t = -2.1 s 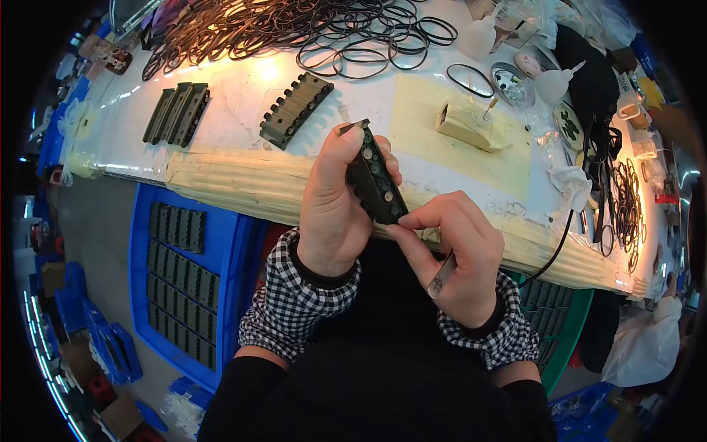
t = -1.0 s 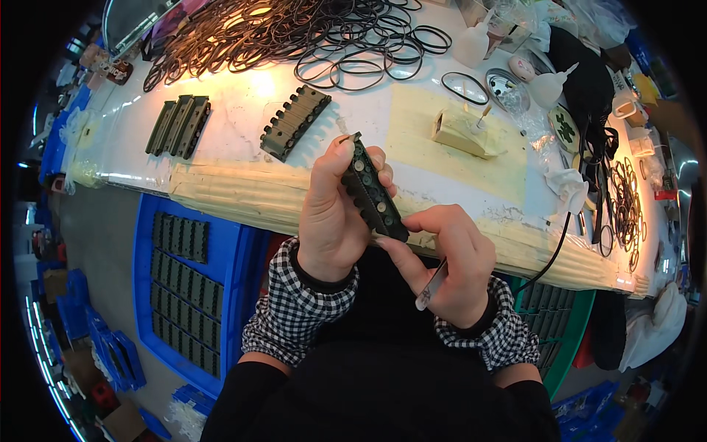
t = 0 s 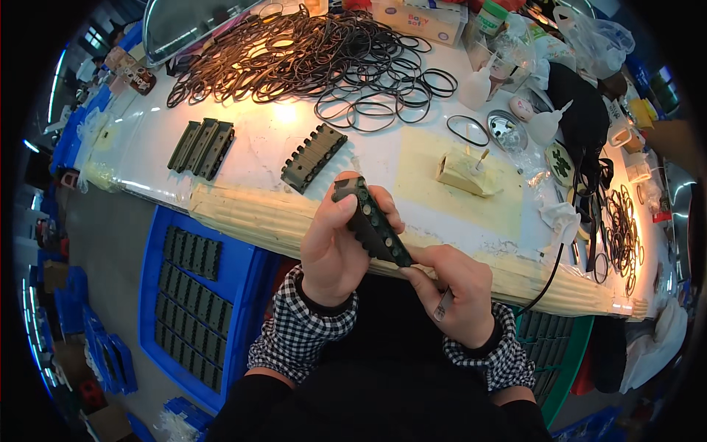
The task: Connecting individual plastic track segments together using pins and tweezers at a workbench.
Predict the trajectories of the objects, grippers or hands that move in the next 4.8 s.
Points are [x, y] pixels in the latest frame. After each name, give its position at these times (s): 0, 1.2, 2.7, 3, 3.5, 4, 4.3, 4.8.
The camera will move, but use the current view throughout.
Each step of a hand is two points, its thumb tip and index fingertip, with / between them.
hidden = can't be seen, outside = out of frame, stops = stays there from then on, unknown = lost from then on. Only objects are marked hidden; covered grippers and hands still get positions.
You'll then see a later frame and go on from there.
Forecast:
dark green plastic tank chassis: [371, 223] [385, 232] [421, 240] stops
metal tweezers: [444, 304] [479, 256] [525, 184] [517, 178] [518, 209] stops
thin needle applicator: [481, 161] [481, 161] [481, 161] [485, 162] [457, 189] stops
left hand: [341, 195]/[359, 184] [406, 243]/[394, 221] [399, 196]/[418, 198] [402, 198]/[421, 202] [404, 202]/[445, 196] stops
right hand: [405, 274]/[410, 255] [419, 241]/[416, 228] [501, 161]/[505, 146] [496, 159]/[499, 150] [481, 174]/[470, 176] stops

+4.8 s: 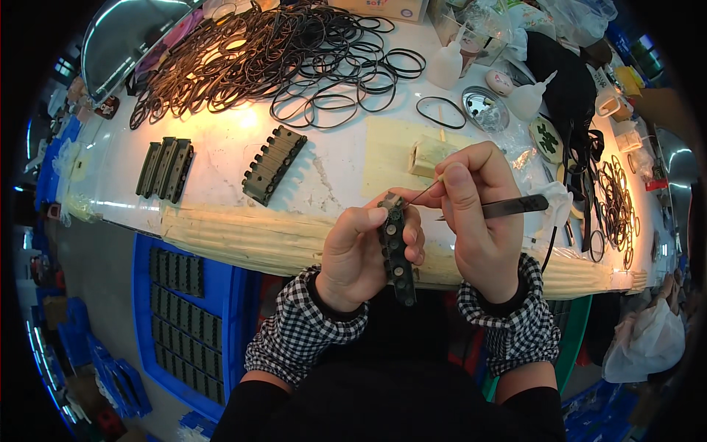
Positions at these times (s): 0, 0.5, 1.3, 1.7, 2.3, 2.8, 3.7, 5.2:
dark green plastic tank chassis: [395, 250] [394, 250] [396, 251] [394, 250] [380, 226] [383, 226] [361, 218] [359, 232]
metal tweezers: [500, 209] [523, 187] [501, 223] [520, 202] [527, 253] [504, 261] [498, 182] [467, 262]
thin needle applicator: [424, 191] [472, 145] [424, 196] [446, 171] [441, 207] [426, 214] [463, 147] [453, 146]
left hand: [372, 206]/[418, 194] [369, 207]/[398, 201] [372, 204]/[413, 194] [372, 208]/[408, 196] [401, 232]/[377, 197] [404, 231]/[383, 197] [376, 219]/[360, 177] [385, 238]/[353, 204]
right hand: [453, 170]/[446, 175] [489, 141]/[493, 143] [447, 176]/[438, 176] [477, 150]/[469, 148] [464, 191]/[464, 178] [439, 208]/[444, 194] [480, 138]/[485, 135] [398, 239]/[392, 217]

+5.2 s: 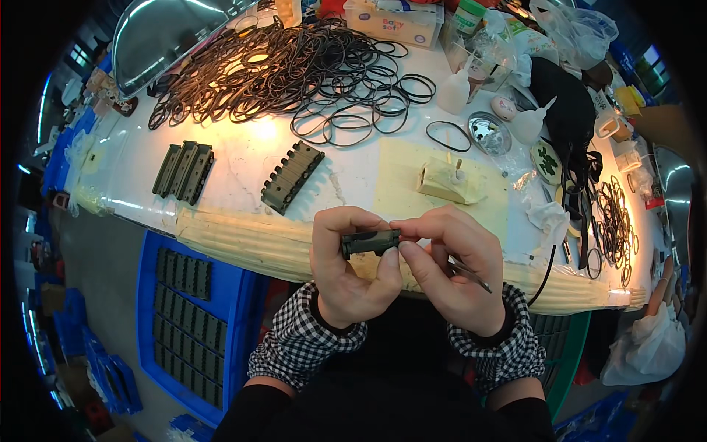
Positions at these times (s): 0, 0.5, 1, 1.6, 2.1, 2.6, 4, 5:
dark green plastic tank chassis: [371, 242] [368, 246] [357, 220] [358, 227] [358, 226] [364, 236] [284, 235] [325, 295]
metal tweezers: [467, 272] [463, 277] [461, 143] [351, 68] [309, 48] hidden outside [475, 217]
left hand: [393, 249]/[367, 216] [389, 253]/[366, 222] [346, 211]/[355, 175] [351, 224]/[360, 185] [351, 221]/[360, 182] [360, 236]/[375, 196] [270, 235]/[270, 177] [292, 291]/[335, 216]
right hand: [406, 249]/[401, 229] [402, 255]/[398, 235] [423, 121]/[420, 108] [328, 35]/[336, 34] [325, 36]/[316, 28] [261, 62]/[244, 65] [303, 30]/[308, 22] [414, 240]/[390, 224]

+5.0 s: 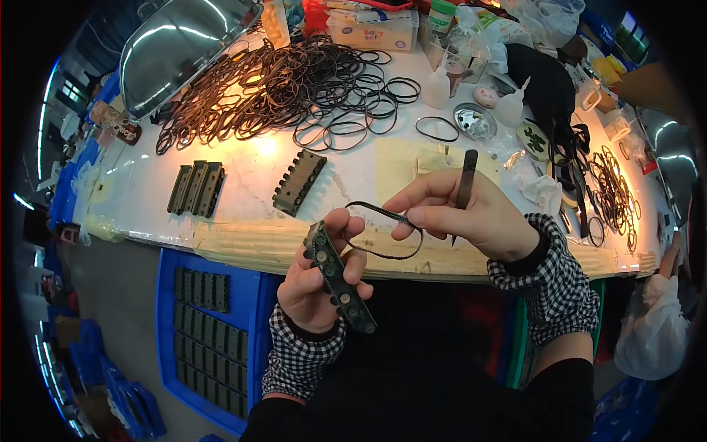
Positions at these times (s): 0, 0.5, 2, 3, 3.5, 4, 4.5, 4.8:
dark green plastic tank chassis: [339, 278] [378, 288] [365, 230] [369, 228] [365, 228] [359, 241] [380, 244] [383, 252]
metal tweezers: [464, 190] [457, 233] [449, 237] [438, 220] [432, 261] [422, 312] [441, 248] [449, 242]
black rubber track loop: [384, 230] [398, 245] [382, 214] [388, 208] [388, 203] [375, 214] [401, 243] [406, 249]
left hand: [308, 277]/[341, 207] [379, 304]/[407, 257] [359, 228]/[356, 190] [386, 241]/[341, 191] [378, 240]/[338, 190] [340, 236]/[357, 188] [376, 236]/[392, 203] [380, 243]/[399, 211]
right hand: [412, 216]/[390, 208] [409, 237]/[407, 247] [392, 230]/[392, 224] [391, 222]/[394, 220] [385, 229]/[393, 229] [381, 260]/[382, 236] [398, 231]/[385, 203] [401, 228]/[392, 215]

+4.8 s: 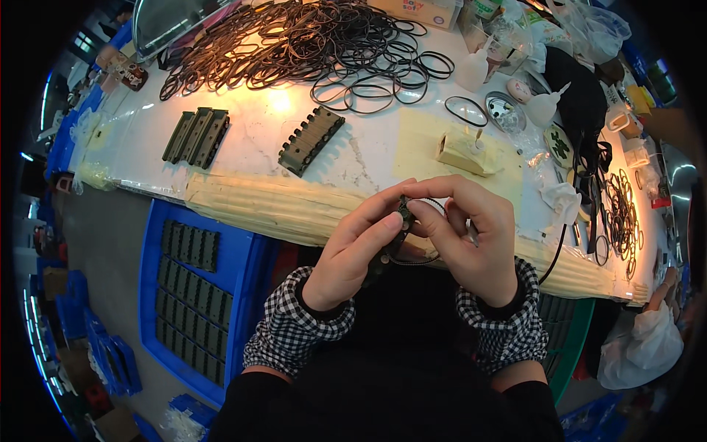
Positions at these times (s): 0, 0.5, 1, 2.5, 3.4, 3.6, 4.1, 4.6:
dark green plastic tank chassis: [395, 230] [398, 230] [395, 234] [409, 228] [411, 222] [410, 221] [406, 232] [407, 229]
metal tweezers: [470, 231] [467, 236] [469, 236] [476, 256] [476, 266] [466, 275] [470, 244] [449, 252]
black rubber track loop: [421, 231] [418, 237] [418, 236] [418, 248] [418, 250] [415, 252] [422, 234] [418, 223]
left hand: [395, 219]/[417, 188] [392, 223]/[419, 193] [389, 218]/[417, 197] [409, 235]/[421, 194] [410, 229]/[419, 190] [407, 226]/[414, 189] [409, 208]/[407, 164] [401, 199]/[403, 185]
right hand: [420, 207]/[413, 191] [419, 210]/[418, 201] [420, 212]/[416, 203] [425, 222]/[424, 210] [428, 228]/[428, 215] [427, 232]/[423, 217] [427, 211]/[419, 193] [426, 218]/[420, 197]

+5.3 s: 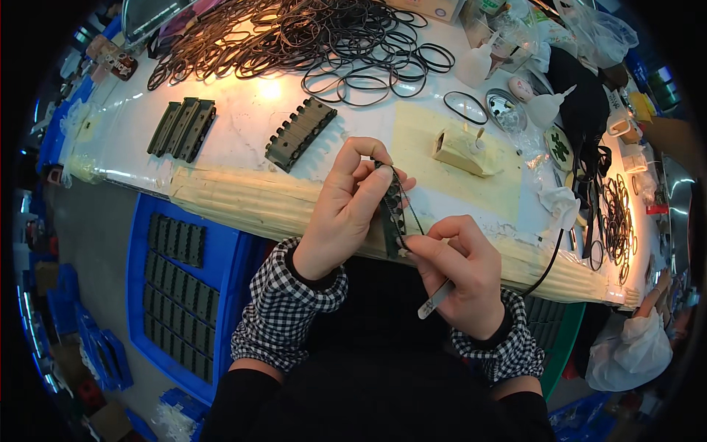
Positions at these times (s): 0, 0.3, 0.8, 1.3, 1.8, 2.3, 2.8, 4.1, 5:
dark green plastic tank chassis: [392, 213] [391, 212] [390, 210] [394, 212] [395, 211] [391, 212] [392, 212] [398, 200] [394, 196]
metal tweezers: [437, 297] [465, 290] [431, 283] [401, 313] [454, 313] [446, 240] [445, 251] [451, 245] [459, 249]
black rubber track loop: [404, 208] [403, 207] [392, 211] [393, 212] [395, 211] [391, 212] [392, 212] [400, 200] [396, 197]
left hand: [383, 171]/[388, 159] [382, 171]/[387, 158] [383, 168]/[389, 156] [390, 167]/[393, 156] [390, 168]/[393, 157] [384, 170]/[388, 156] [384, 169]/[388, 155] [398, 193]/[386, 131] [404, 197]/[362, 121]
right hand: [414, 263]/[408, 243] [412, 259]/[414, 242] [405, 259]/[408, 248] [407, 266]/[403, 256] [419, 265]/[426, 252] [404, 239]/[412, 251] [400, 258]/[407, 265] [405, 251]/[406, 247] [411, 248]/[407, 240]

